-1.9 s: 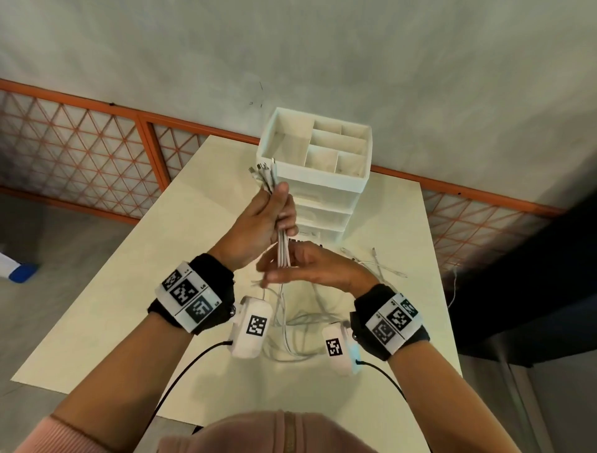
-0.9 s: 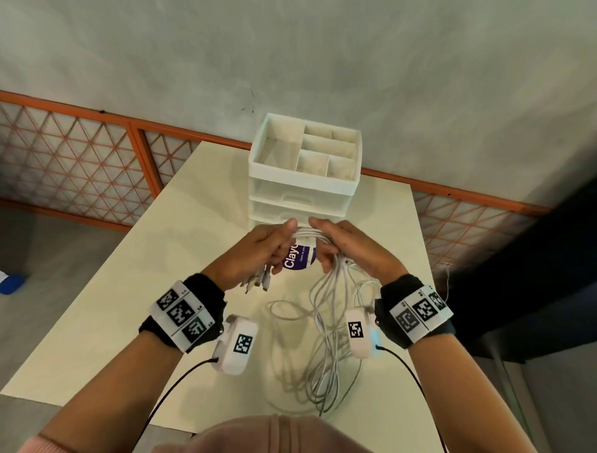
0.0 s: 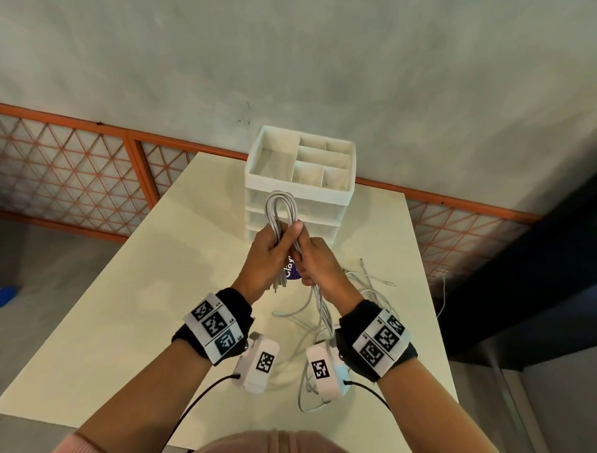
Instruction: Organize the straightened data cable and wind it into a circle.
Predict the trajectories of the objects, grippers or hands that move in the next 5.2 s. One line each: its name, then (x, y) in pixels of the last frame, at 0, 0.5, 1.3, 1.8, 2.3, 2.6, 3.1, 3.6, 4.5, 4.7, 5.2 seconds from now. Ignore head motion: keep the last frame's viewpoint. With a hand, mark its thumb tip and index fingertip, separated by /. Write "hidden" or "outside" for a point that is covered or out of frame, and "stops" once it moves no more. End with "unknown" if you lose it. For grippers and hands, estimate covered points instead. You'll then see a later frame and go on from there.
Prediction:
bundle of white data cables: (289, 234) (259, 231) (271, 256) (285, 240) (285, 246) (291, 258) (309, 262) (300, 245) (299, 246) (275, 233) (266, 217)
left hand: (299, 221)/(301, 246) (253, 198)/(259, 216) (278, 205)/(270, 227) (294, 213)/(298, 236) (298, 221)/(291, 245) (297, 226)/(298, 265) (321, 254)/(315, 276) (306, 235)/(303, 248) (315, 230)/(319, 250) (290, 214)/(295, 233) (271, 194)/(280, 210)
right hand: (298, 218)/(300, 258) (275, 255)/(268, 279) (314, 244)/(317, 267) (294, 236)/(302, 234) (298, 236)/(315, 234) (312, 220)/(316, 235) (310, 214)/(332, 222) (333, 213)/(311, 242) (324, 221)/(290, 251) (306, 245)/(308, 271) (287, 252)/(274, 226)

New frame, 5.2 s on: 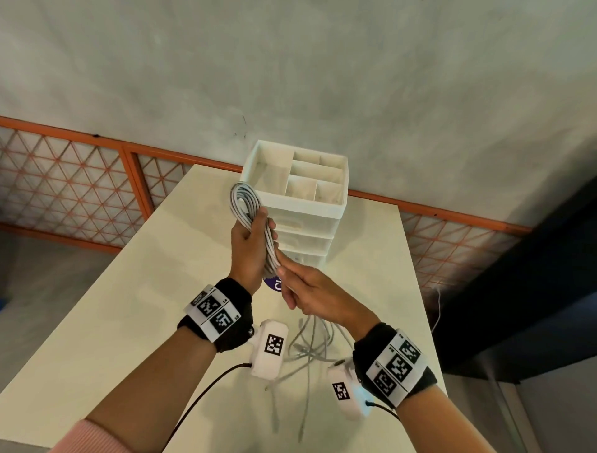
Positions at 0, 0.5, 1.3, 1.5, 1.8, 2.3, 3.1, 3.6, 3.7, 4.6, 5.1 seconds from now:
bundle of white data cables: (258, 232) (249, 236) (281, 240) (291, 237) (300, 253) (284, 263) (296, 283) (281, 281) (279, 279) (287, 270) (297, 260)
left hand: (263, 209)/(272, 224) (244, 201)/(251, 210) (292, 215)/(294, 229) (303, 216)/(312, 235) (318, 233)/(331, 254) (308, 250)/(302, 264) (328, 275)/(312, 286) (302, 270)/(299, 285) (299, 267)/(294, 282) (308, 250)/(309, 253) (312, 234)/(320, 231)
right hand: (278, 266)/(266, 240) (289, 282)/(270, 263) (313, 260)/(309, 252) (308, 256)/(314, 239) (304, 268)/(324, 223) (320, 257)/(334, 263) (298, 236)/(308, 245) (331, 229)/(332, 238) (324, 232)/(325, 235) (304, 254)/(293, 248) (306, 241)/(293, 228)

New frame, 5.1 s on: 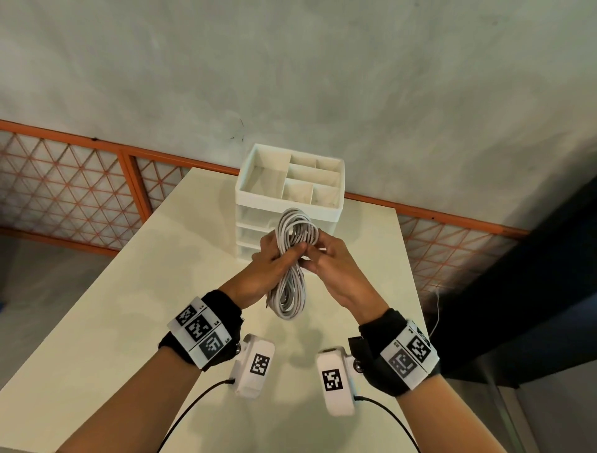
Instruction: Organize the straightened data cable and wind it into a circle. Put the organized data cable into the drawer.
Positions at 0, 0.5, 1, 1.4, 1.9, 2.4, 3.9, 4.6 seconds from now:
bundle of white data cables: (292, 263) (285, 271) (284, 257) (284, 270) (280, 269) (281, 280) (278, 293) (301, 292)
left hand: (308, 238)/(316, 235) (303, 256)/(315, 246) (299, 243)/(304, 259) (304, 265)/(303, 261) (291, 245)/(301, 236) (281, 211)/(275, 235) (289, 236)/(266, 248) (281, 233)/(290, 252)
right hand: (302, 245)/(289, 231) (301, 254)/(309, 247) (268, 265)/(276, 250) (265, 296)/(262, 281) (270, 289)/(276, 291) (272, 303)/(278, 298) (254, 297)/(268, 302) (298, 272)/(298, 306)

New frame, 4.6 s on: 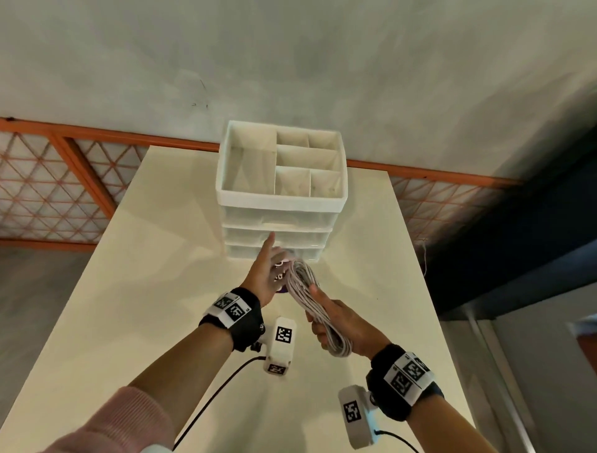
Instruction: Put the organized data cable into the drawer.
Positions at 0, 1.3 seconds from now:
bundle of white data cables: (313, 305) (289, 254)
clear plastic drawer: (274, 252) (254, 264)
left hand: (278, 233)/(289, 248) (257, 272)/(278, 283)
right hand: (308, 284)/(311, 319) (265, 240)/(276, 258)

